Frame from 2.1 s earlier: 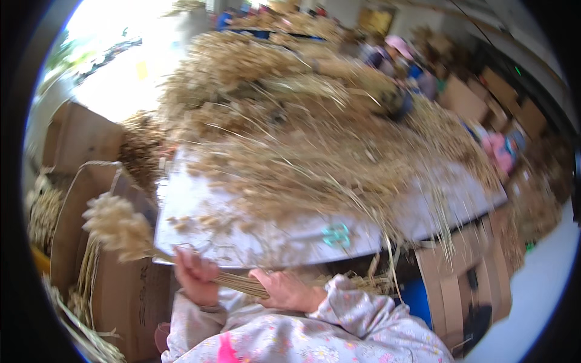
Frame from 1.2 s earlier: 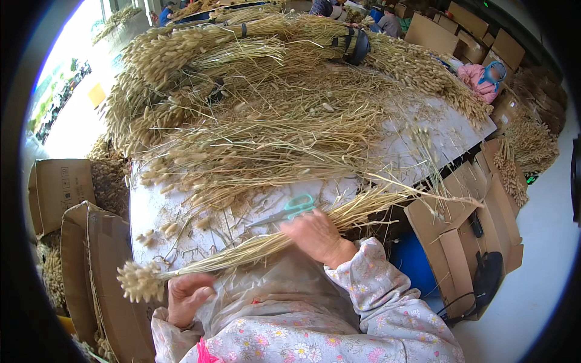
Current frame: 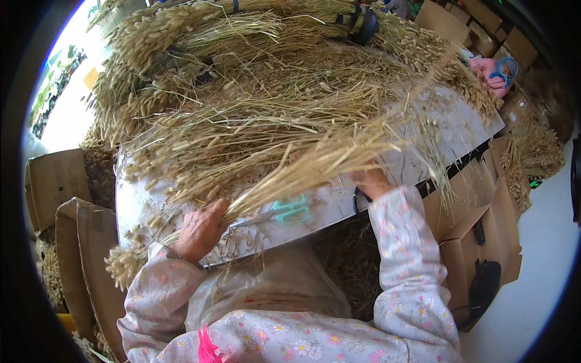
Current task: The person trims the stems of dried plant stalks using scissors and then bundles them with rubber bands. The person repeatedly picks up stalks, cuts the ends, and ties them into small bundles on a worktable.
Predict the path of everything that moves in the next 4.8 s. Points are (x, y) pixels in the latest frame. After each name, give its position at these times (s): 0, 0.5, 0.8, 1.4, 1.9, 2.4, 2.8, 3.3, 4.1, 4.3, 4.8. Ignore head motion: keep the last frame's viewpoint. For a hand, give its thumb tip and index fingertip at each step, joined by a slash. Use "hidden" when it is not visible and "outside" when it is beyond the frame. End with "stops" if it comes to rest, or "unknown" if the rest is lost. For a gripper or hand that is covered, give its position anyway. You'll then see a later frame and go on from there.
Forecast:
bundle of dried bunny-tail grass: (250, 201) (219, 241) (209, 230) (210, 213) (231, 227) (228, 230) (229, 237) (225, 239) (240, 190) (242, 187) (236, 227)
black-handled scissors: (361, 192) hidden hidden hidden (366, 256) (367, 254) (326, 256) (334, 248) (344, 250) (346, 250) (352, 251)
left hand: (230, 223)/(224, 209) (256, 234)/(258, 224) (272, 225)/(269, 213) (284, 207)/(281, 196) (273, 226)/(268, 216) (258, 233)/(250, 221) (251, 238)/(245, 229) (291, 233)/(289, 215) (322, 179)/(317, 180) (325, 178)/(320, 178) (299, 221)/(302, 215)
right hand: (346, 163)/(341, 155) (380, 196)/(378, 187) (384, 199)/(390, 187) (351, 221)/(352, 206) (365, 283)/(360, 269) (362, 275)/(360, 253) (327, 263)/(330, 243) (335, 261)/(336, 259) (314, 231)/(315, 217) (314, 230)/(313, 218) (347, 265)/(343, 255)

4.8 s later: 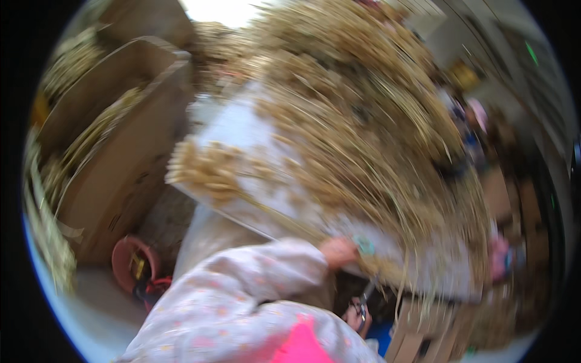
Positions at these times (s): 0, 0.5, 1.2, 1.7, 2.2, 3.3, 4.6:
bundle of dried bunny-tail grass: (290, 225) (303, 232) (302, 231) (300, 230) (298, 255) (266, 256) (270, 261)
black-handled scissors: (364, 301) (346, 313) (352, 306) (355, 290) (348, 316) (342, 327) hidden
left hand: (343, 259)/(348, 256) (343, 256)/(346, 247) (342, 255)/(346, 246) (340, 259)/(346, 246) (327, 279)/(338, 274) (310, 297)/(315, 293) (298, 292)/(306, 285)
right hand: (353, 309)/(353, 301) (337, 325)/(345, 309) (345, 313)/(347, 303) (347, 298)/(351, 286) (339, 327)/(340, 312) (335, 330)/(334, 331) (300, 349)/(307, 343)

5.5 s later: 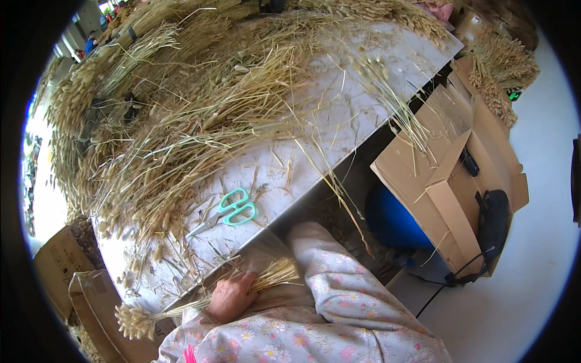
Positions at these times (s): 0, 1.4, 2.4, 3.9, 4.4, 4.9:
bundle of dried bunny-tail grass: (207, 302) (207, 302) (181, 296) (189, 292) (188, 277) (185, 280)
left hand: (257, 296)/(255, 276) (262, 292)/(261, 275) (250, 269)/(249, 261) (201, 342)/(215, 308) (199, 314)/(217, 314) (197, 320)/(210, 326)
right hand: (269, 216)/(275, 201) (286, 206)/(287, 195) (368, 193)/(344, 173) (181, 285)/(180, 270) (189, 251)/(188, 246) (201, 231)/(202, 228)

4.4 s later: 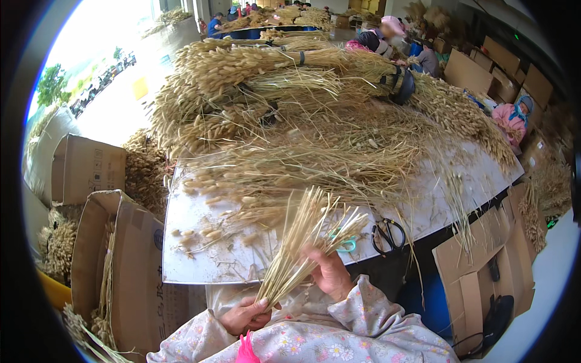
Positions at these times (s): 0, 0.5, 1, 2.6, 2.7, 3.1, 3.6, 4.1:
bundle of dried bunny-tail grass: (286, 268) (282, 269) (287, 268) (280, 264) (279, 263) (270, 260) (275, 263) (267, 259)
left hand: (266, 301)/(280, 309) (262, 305)/(267, 315) (263, 308)/(266, 317) (261, 307)/(262, 314) (260, 307)/(261, 314) (255, 302)/(258, 307) (256, 305)/(264, 312) (250, 304)/(254, 308)
right hand: (311, 249)/(307, 245) (329, 239)/(323, 239) (382, 218)/(368, 232) (310, 262)/(310, 255) (311, 262)/(311, 258) (377, 243)/(365, 235) (304, 260)/(299, 272) (349, 287)/(342, 263)

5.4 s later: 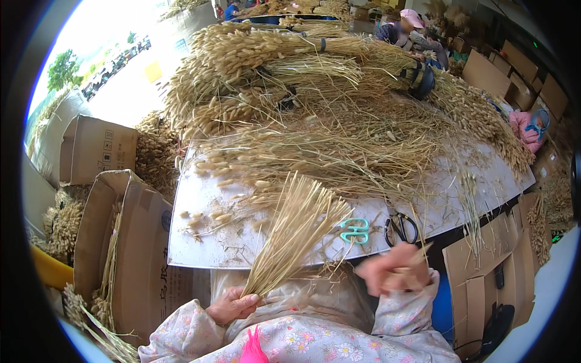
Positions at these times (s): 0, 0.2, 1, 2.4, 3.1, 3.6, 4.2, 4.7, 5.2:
left hand: (256, 295)/(258, 305) (262, 296)/(264, 298) (258, 300)/(262, 308) (263, 297)/(262, 305) (266, 299)/(267, 293) (261, 297)/(268, 307) (261, 297)/(263, 306) (263, 298)/(265, 302) (260, 297)/(259, 298)
right hand: (383, 271)/(363, 263) (314, 251)/(315, 233) (350, 239)/(350, 243) (350, 231)/(351, 234) (312, 250)/(315, 247) (315, 247)/(313, 253) (395, 243)/(384, 249) (311, 255)/(310, 257) (370, 240)/(364, 232)

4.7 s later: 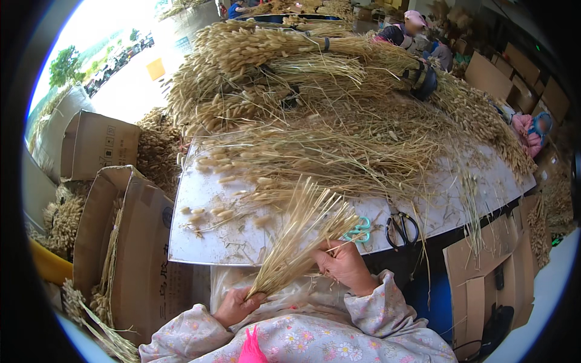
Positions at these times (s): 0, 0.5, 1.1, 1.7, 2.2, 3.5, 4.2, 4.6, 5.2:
left hand: (264, 295)/(265, 299) (260, 294)/(260, 295) (259, 297)/(261, 292) (259, 298)/(255, 293) (254, 293)/(254, 299) (262, 294)/(262, 294) (259, 299)/(258, 296) (257, 299)/(256, 284) (259, 300)/(257, 286)
right hand: (313, 252)/(311, 254) (373, 236)/(366, 229) (381, 222)/(370, 230) (332, 243)/(333, 253) (382, 274)/(365, 270) (297, 261)/(304, 239) (384, 225)/(369, 235) (320, 243)/(322, 236) (331, 238)/(332, 233)

